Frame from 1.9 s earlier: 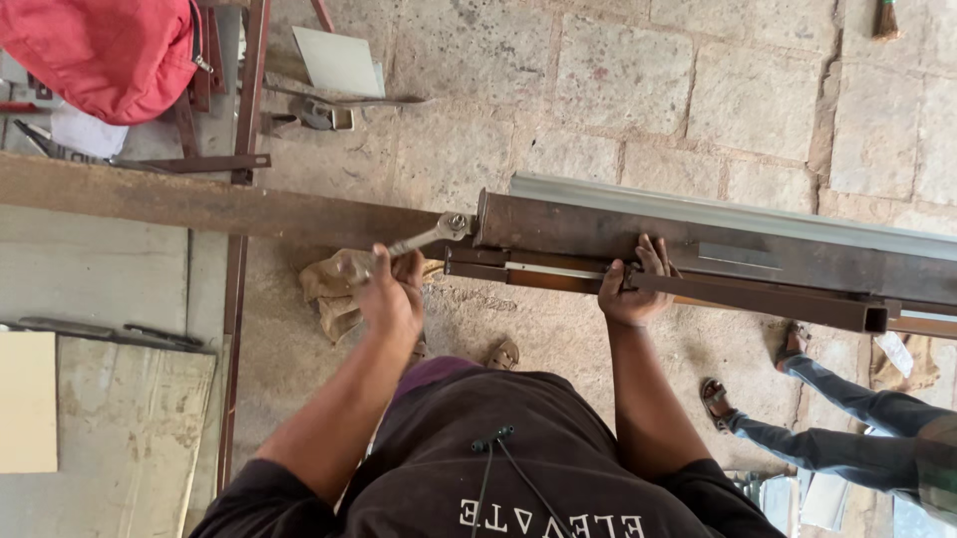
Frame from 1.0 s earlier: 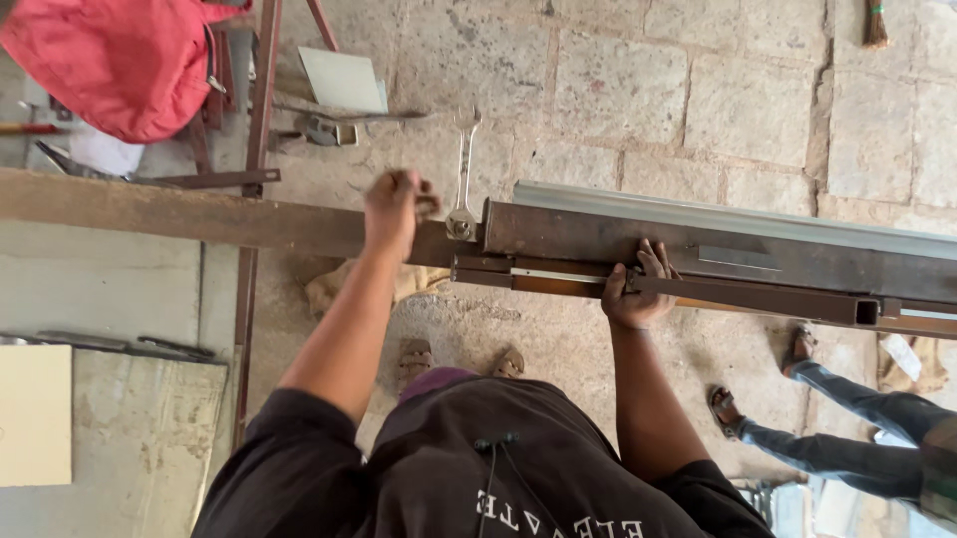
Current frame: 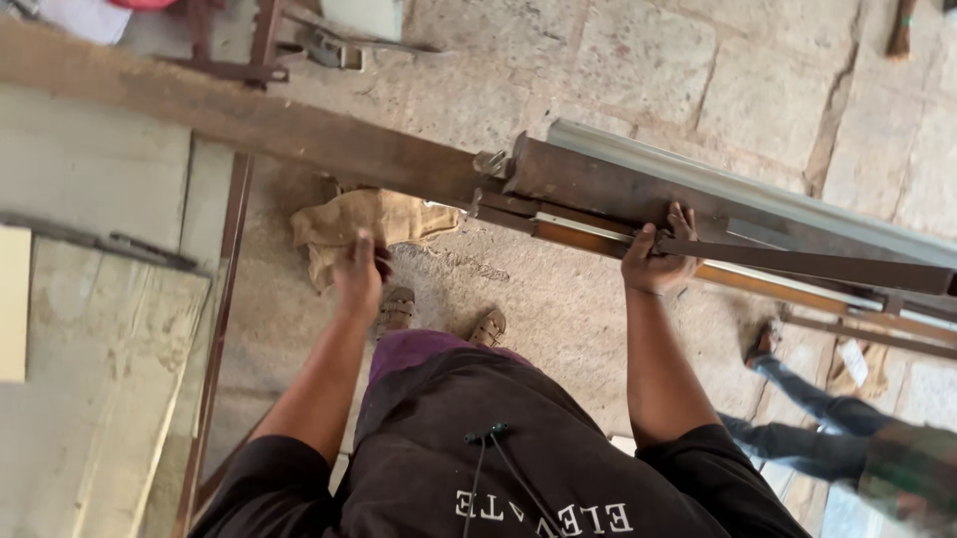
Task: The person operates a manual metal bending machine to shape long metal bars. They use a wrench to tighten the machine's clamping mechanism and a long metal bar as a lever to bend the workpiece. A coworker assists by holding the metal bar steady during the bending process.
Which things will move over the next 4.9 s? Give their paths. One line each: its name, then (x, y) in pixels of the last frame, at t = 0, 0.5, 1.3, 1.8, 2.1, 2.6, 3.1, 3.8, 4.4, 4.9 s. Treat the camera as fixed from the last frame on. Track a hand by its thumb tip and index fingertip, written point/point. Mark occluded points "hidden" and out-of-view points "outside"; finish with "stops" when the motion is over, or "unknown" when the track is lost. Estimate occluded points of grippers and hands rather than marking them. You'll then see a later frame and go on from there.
silver open-ended wrench: (497, 105) (497, 105) (418, 196) (398, 227) (376, 261) (414, 264) (402, 238) (425, 194) (401, 162) (403, 131)
metal clamp nut: (489, 163) (489, 163) (489, 163) (489, 163) (489, 163) (489, 163) (489, 163) (453, 176) stops
left hand: (363, 232)/(381, 249) (371, 315)/(382, 324) (420, 350)/(422, 357) (412, 316)/(403, 305) (382, 289)/(374, 273) (423, 290)/(418, 288) (421, 264)/(416, 256) (417, 220)/(417, 195) (388, 171)/(421, 156) (407, 126)/(439, 136)
right hand: (652, 222)/(672, 215) (519, 318)/(531, 281) (419, 202)/(416, 188) (395, 298)/(393, 290) (522, 242)/(536, 222) (618, 225)/(669, 195) (618, 234)/(655, 214) (623, 231)/(635, 221) (629, 235)/(634, 225) (622, 240)/(630, 230)

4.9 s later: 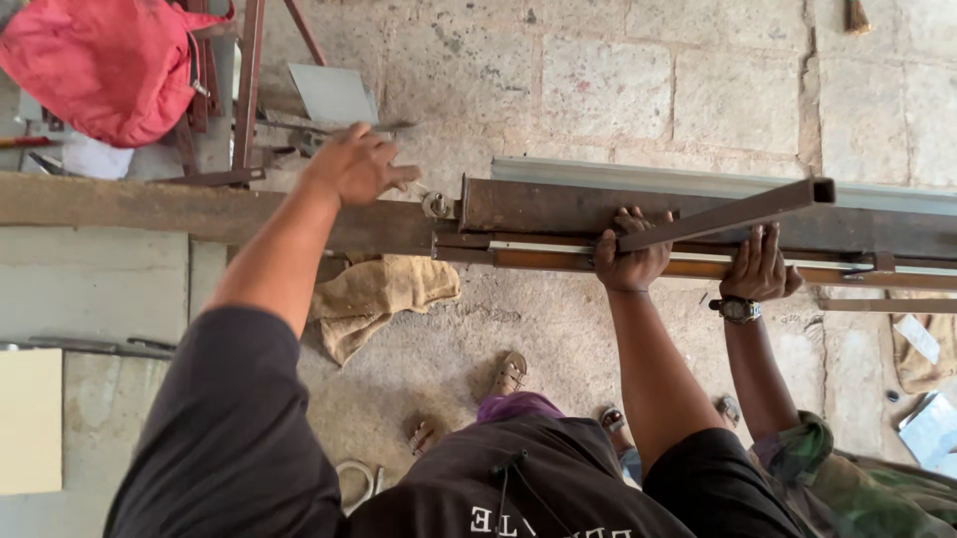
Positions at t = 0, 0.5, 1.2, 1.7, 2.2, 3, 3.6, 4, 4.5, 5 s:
silver open-ended wrench: (392, 176) (408, 231) (375, 184) (412, 225) (397, 206) (337, 218) stops
rusty bending bar with two lever handles: (879, 275) (879, 275) (879, 275) (879, 275) (879, 275) (865, 280) (802, 266) (823, 308) (855, 281) (877, 321)
metal clamp nut: (437, 205) (439, 210) (445, 204) (445, 206) (441, 208) (458, 211) stops
left hand: (393, 170)/(424, 174) (393, 255)/(409, 213) (376, 192)/(395, 170) (409, 236)/(409, 213) (397, 211)/(384, 202) (589, 252)/(577, 202) (686, 312)/(709, 295) (648, 397)/(662, 371) (609, 448)/(608, 445) (566, 412)/(573, 406)
right hand: (612, 228)/(619, 218) (614, 229)/(621, 216) (620, 233)/(626, 224) (617, 229)/(624, 221) (618, 234)/(624, 225) (633, 258)/(663, 198) (594, 262)/(640, 220) (609, 387)/(681, 326) (567, 442)/(629, 408) (549, 415)/(577, 376)

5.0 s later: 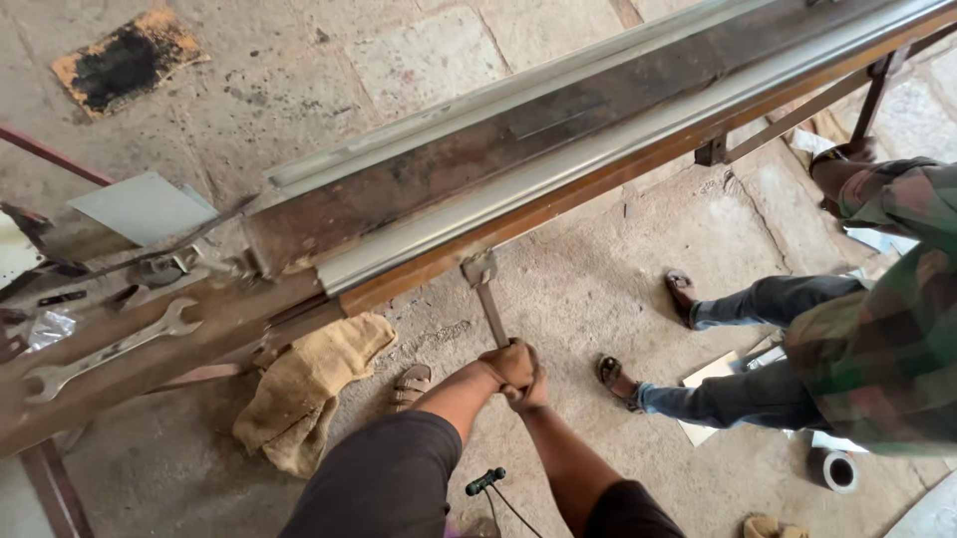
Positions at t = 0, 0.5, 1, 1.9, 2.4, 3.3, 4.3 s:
rusty bending bar with two lever handles: (706, 138) (637, 126) (550, 206) (111, 366) (368, 371) (368, 371) (271, 320)
left hand: (515, 379)/(521, 369) (483, 382)/(504, 345) (241, 282)/(238, 293) outside (409, 513)/(414, 490) (405, 384)/(397, 381) (322, 306)/(336, 315)
right hand: (497, 391)/(511, 340) (504, 355)/(537, 315) (439, 448)/(455, 408) outside outside (690, 491)/(674, 492) (596, 320)/(607, 331)

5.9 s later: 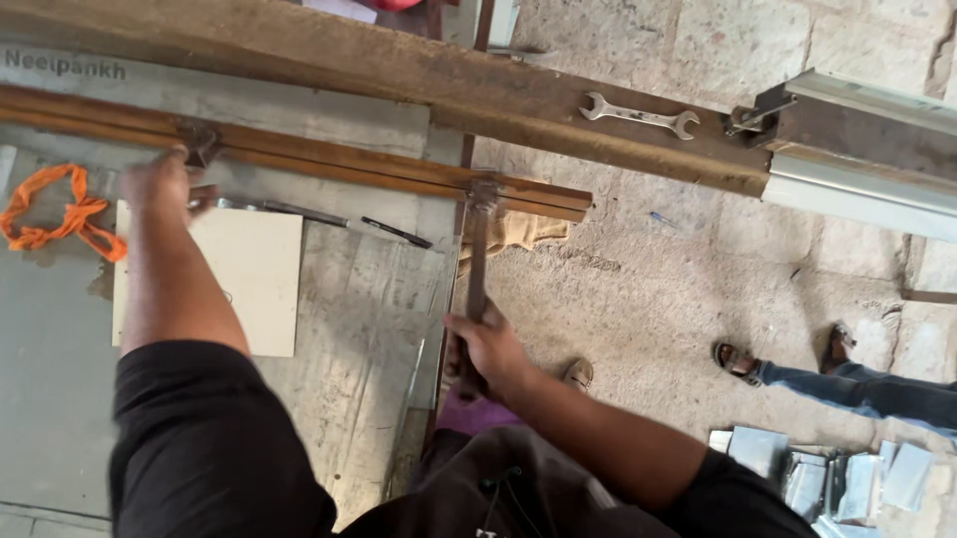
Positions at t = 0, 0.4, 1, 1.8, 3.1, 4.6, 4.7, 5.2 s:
silver open-ended wrench: (640, 117) (640, 117) (640, 117) (648, 189) (698, 176) (659, 184) (695, 186) (742, 125)
rusty bending bar with two lever handles: (197, 139) (199, 164) (250, 155) stops
metal clamp nut: (743, 121) (743, 121) (743, 121) (743, 121) (712, 163) (682, 178) (702, 170) (667, 166)
left hand: (187, 147)/(192, 164) (357, 306)/(361, 306) (545, 330)/(535, 320) (586, 190)/(579, 182) (656, 210)/(628, 187) (518, 158)/(528, 168) (517, 161)/(527, 174) (588, 165)/(589, 179)
right hand: (449, 315)/(466, 301) (462, 216)/(444, 217) (701, 351)/(707, 358) (768, 317)/(761, 318) (670, 262)/(661, 256) (566, 206)/(549, 180) (610, 249)/(589, 212) (733, 54)/(729, 50)

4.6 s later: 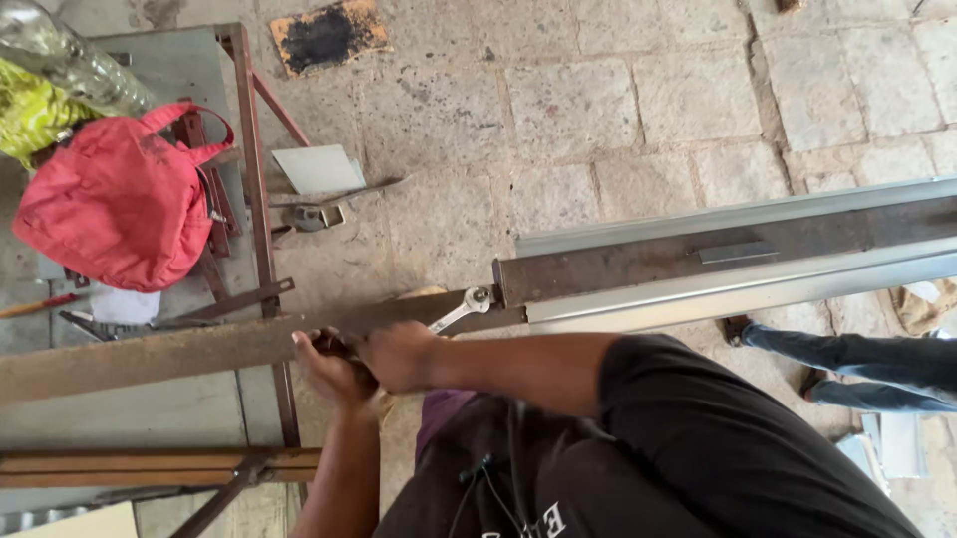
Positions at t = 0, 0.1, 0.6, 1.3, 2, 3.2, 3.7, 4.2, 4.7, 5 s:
silver open-ended wrench: (446, 320) (462, 325) (491, 261) (512, 380) (342, 342) (363, 346) stops
left hand: (314, 334)/(331, 337) (316, 336)/(333, 341) (375, 324)/(387, 330) (490, 358)/(491, 339) (428, 304)/(415, 259) (453, 278)/(441, 259) (468, 288)/(451, 266) (469, 288)/(458, 284) (486, 295)/(472, 282) (488, 293)/(477, 288)
right hand: (378, 359)/(360, 335) (422, 391)/(386, 368) (471, 188)/(479, 175) (510, 326)/(504, 287) (565, 331)/(559, 319) (576, 325)/(571, 317) (567, 306)/(563, 304) (534, 284)/(530, 280) stops

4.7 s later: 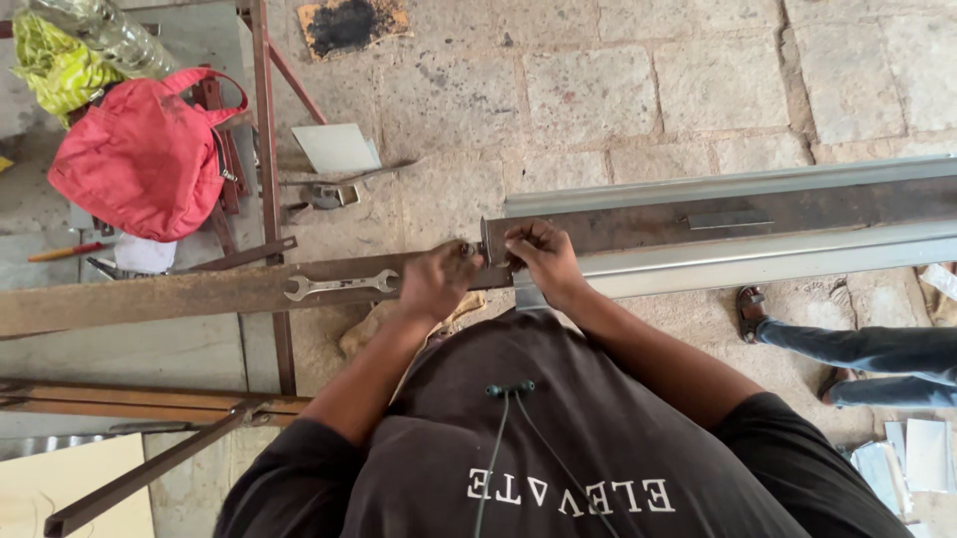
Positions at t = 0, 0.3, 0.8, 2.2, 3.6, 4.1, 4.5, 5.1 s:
metal clamp nut: (470, 251) (466, 249) (464, 252) (468, 249) (467, 243) (445, 236) stops
left hand: (466, 254)/(455, 243) (466, 249)/(458, 247) (467, 246)/(455, 230) (460, 248)/(468, 216) (462, 247)/(458, 228) (431, 220)/(436, 224) (405, 222)/(408, 212) (407, 222)/(403, 204)
right hand: (512, 242)/(508, 240) (512, 243)/(509, 241) (519, 244)/(516, 245) (521, 242)/(519, 241) (570, 212)/(555, 235) (575, 220)/(566, 240) (577, 238)/(573, 254) (528, 375)/(518, 370)

